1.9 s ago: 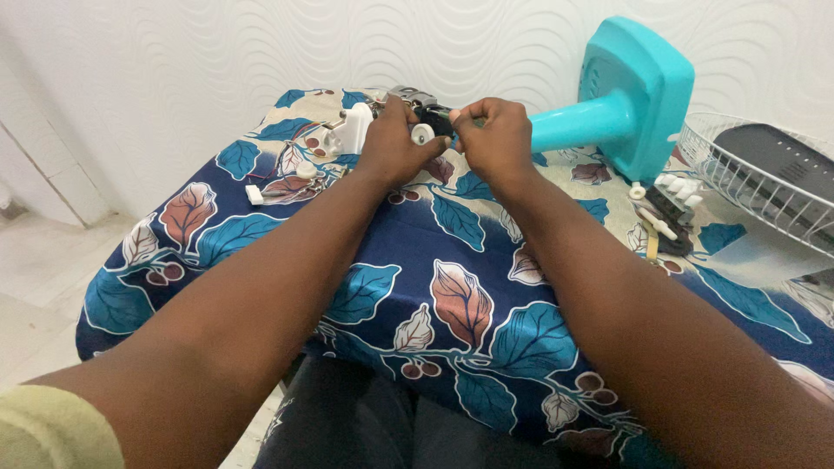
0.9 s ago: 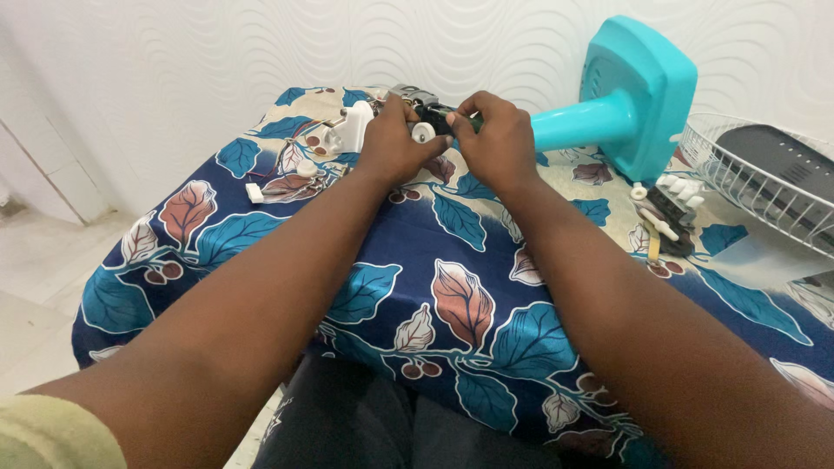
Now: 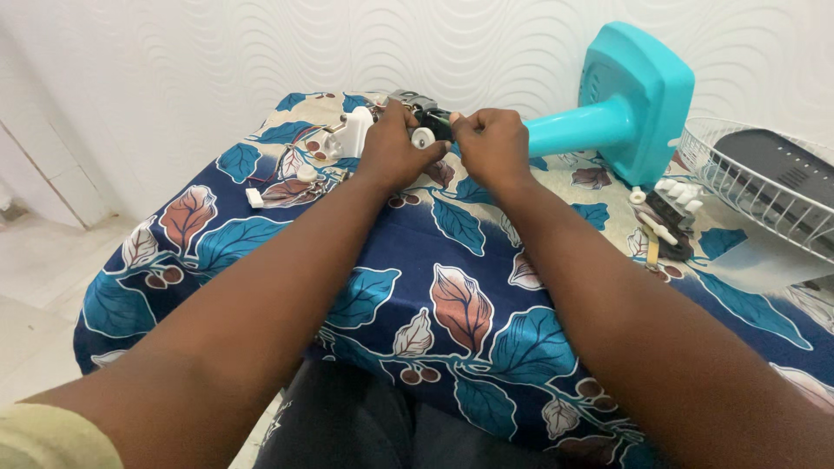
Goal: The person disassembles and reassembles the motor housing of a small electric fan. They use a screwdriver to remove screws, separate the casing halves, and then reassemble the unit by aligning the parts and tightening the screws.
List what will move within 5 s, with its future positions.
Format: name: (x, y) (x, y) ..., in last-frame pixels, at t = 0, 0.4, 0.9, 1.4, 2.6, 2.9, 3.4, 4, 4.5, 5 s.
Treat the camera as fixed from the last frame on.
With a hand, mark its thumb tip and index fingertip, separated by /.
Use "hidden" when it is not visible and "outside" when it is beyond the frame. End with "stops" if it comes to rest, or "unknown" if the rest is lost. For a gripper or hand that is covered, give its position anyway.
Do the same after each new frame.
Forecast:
green screwdriver: (453, 121) (471, 121) (470, 125) (469, 124) (465, 122) (465, 123) (469, 123) (468, 125) (465, 124) (463, 107)
left hand: (445, 149)/(409, 124) (446, 150)/(409, 126) (446, 150)/(410, 126) (445, 149)/(410, 125) (439, 150)/(410, 126) (439, 151)/(410, 127) (438, 150)/(411, 127) (438, 149)/(410, 126) (438, 150)/(409, 127) (423, 122)/(411, 123)
right hand: (453, 114)/(462, 138) (456, 116)/(466, 118) (454, 125)/(462, 117) (454, 125)/(462, 117) (449, 123)/(457, 117) (451, 121)/(459, 119) (448, 118)/(458, 118) (449, 121)/(457, 119) (451, 115)/(459, 122) (466, 107)/(473, 123)

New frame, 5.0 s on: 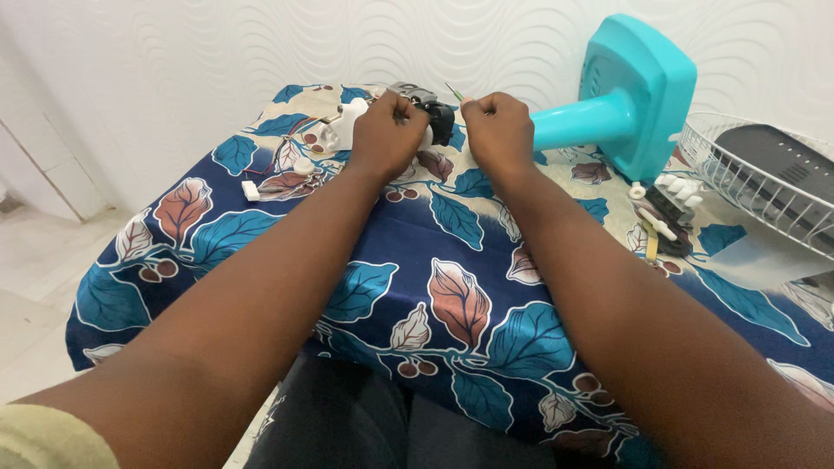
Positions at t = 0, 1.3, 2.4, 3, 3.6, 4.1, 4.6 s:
green screwdriver: (463, 100) (466, 112) (465, 120) (463, 117) (453, 119) (453, 120) hidden
left hand: (422, 115)/(410, 116) (422, 115)/(410, 114) (437, 137)/(411, 118) (446, 145)/(411, 118) (443, 149)/(411, 119) (443, 149)/(410, 118) (424, 138)/(403, 110)
right hand: (465, 100)/(472, 117) (463, 116)/(472, 122) (455, 122)/(452, 110) (451, 109)/(463, 122) (449, 122)/(459, 125) (448, 123)/(462, 135) (452, 119)/(468, 134)

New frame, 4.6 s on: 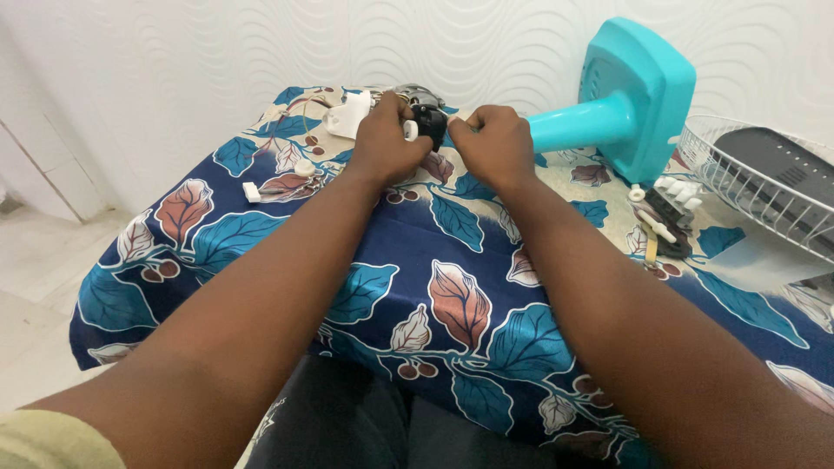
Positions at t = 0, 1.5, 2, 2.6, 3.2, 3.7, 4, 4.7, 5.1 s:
gray fan motor with black gearbox: (422, 112) (433, 111) (435, 109) (442, 100) (445, 113) stops
green screwdriver: hidden (491, 111) (484, 103) (487, 88) (492, 93) (496, 94) (501, 91) hidden hidden
white plastic motor bracket: (348, 116) (365, 103) (357, 118) (379, 109) (386, 118) (388, 117) (392, 121) stops
left hand: (424, 140)/(403, 112) (444, 143)/(434, 112) (441, 135)/(425, 115) (385, 122)/(369, 95) (393, 134)/(377, 111) (393, 135)/(385, 122) (404, 132)/(385, 109) (404, 140)/(385, 108) (404, 139)/(385, 108)
right hand: (453, 121)/(468, 136) (453, 116)/(476, 115) (442, 121)/(472, 116) (452, 117)/(483, 106) (456, 122)/(487, 111) (466, 116)/(488, 104) (470, 106)/(489, 105) (460, 96)/(465, 113) (461, 94)/(466, 130)

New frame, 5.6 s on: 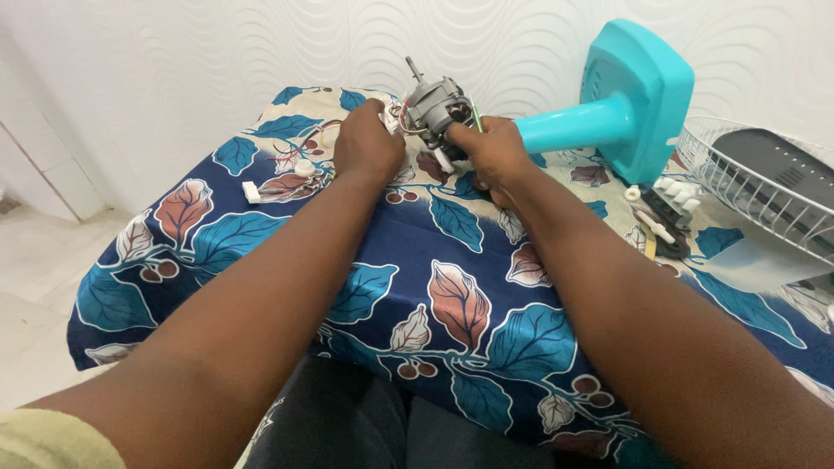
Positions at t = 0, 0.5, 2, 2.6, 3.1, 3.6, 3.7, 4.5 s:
left hand: (396, 132)/(380, 107) (393, 122)/(377, 100) (356, 155)/(349, 137) (284, 132)/(291, 125) (287, 158)/(256, 166) (291, 134)/(271, 146) (292, 141)/(275, 144) (291, 172)/(302, 183)
right hand: (448, 130)/(454, 142) (442, 137)/(452, 149) (444, 113)/(456, 144) stops

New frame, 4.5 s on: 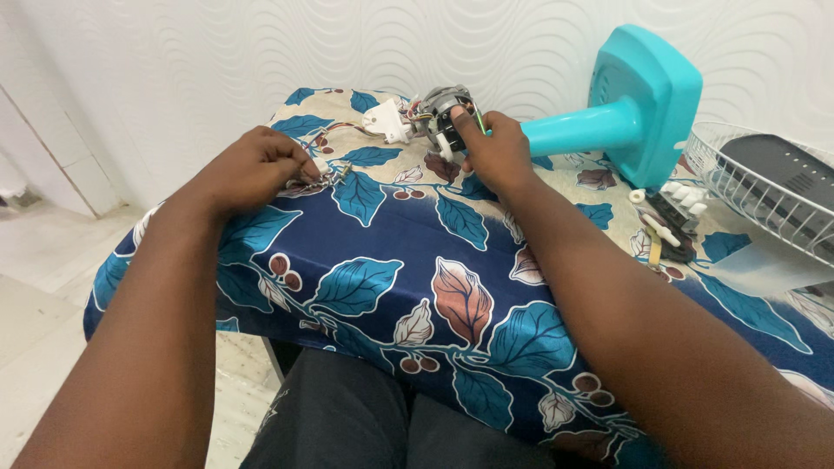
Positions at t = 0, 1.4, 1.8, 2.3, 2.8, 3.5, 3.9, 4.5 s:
green screwdriver: (482, 124) (495, 112) (490, 110) (489, 113) (492, 113) (488, 152) (489, 169) (485, 175)
left hand: (303, 165)/(313, 176) (316, 181)/(306, 173) (319, 188)/(311, 166) (298, 164)/(316, 154) (324, 140)/(322, 125) (456, 164)/(439, 115) (433, 136)/(424, 116) (430, 135)/(424, 119)
right hand: (454, 110)/(467, 143) (481, 120)/(473, 137) (474, 115)/(473, 140) (471, 115)/(471, 141) (479, 119)/(468, 138) (488, 114)/(482, 143) (481, 140)/(496, 168) (483, 154)/(503, 183)

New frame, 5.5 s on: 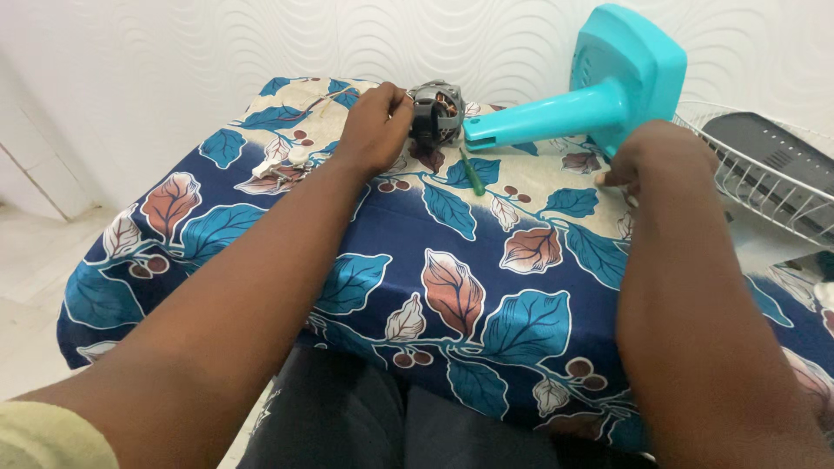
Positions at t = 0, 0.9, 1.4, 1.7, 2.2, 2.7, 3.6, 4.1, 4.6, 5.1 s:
gray fan motor with black gearbox: (434, 112) (435, 112) (432, 111) (435, 111) (430, 115) (425, 101) (410, 91) (419, 94) (410, 91) (411, 93)
white plastic pin: hidden (552, 186) (491, 152) (471, 153) hidden hidden (445, 123) (433, 121) (472, 164) (465, 152)
left hand: (408, 102)/(402, 106) (427, 107)/(405, 114) (444, 135)/(411, 84) (428, 97)/(392, 88) (442, 89)/(426, 118) (414, 78)/(415, 112) (389, 50)/(423, 77) (412, 58)/(436, 84) (400, 54)/(419, 77) (402, 51)/(420, 76)
right hand: (600, 184)/(635, 187) (535, 170)/(535, 160) (493, 160)/(490, 154) (472, 158)/(482, 155) (469, 151)/(481, 149) (493, 166)/(507, 157) (458, 120)/(465, 112) (443, 114)/(450, 104) (499, 140)/(511, 150) (574, 159)/(597, 149)

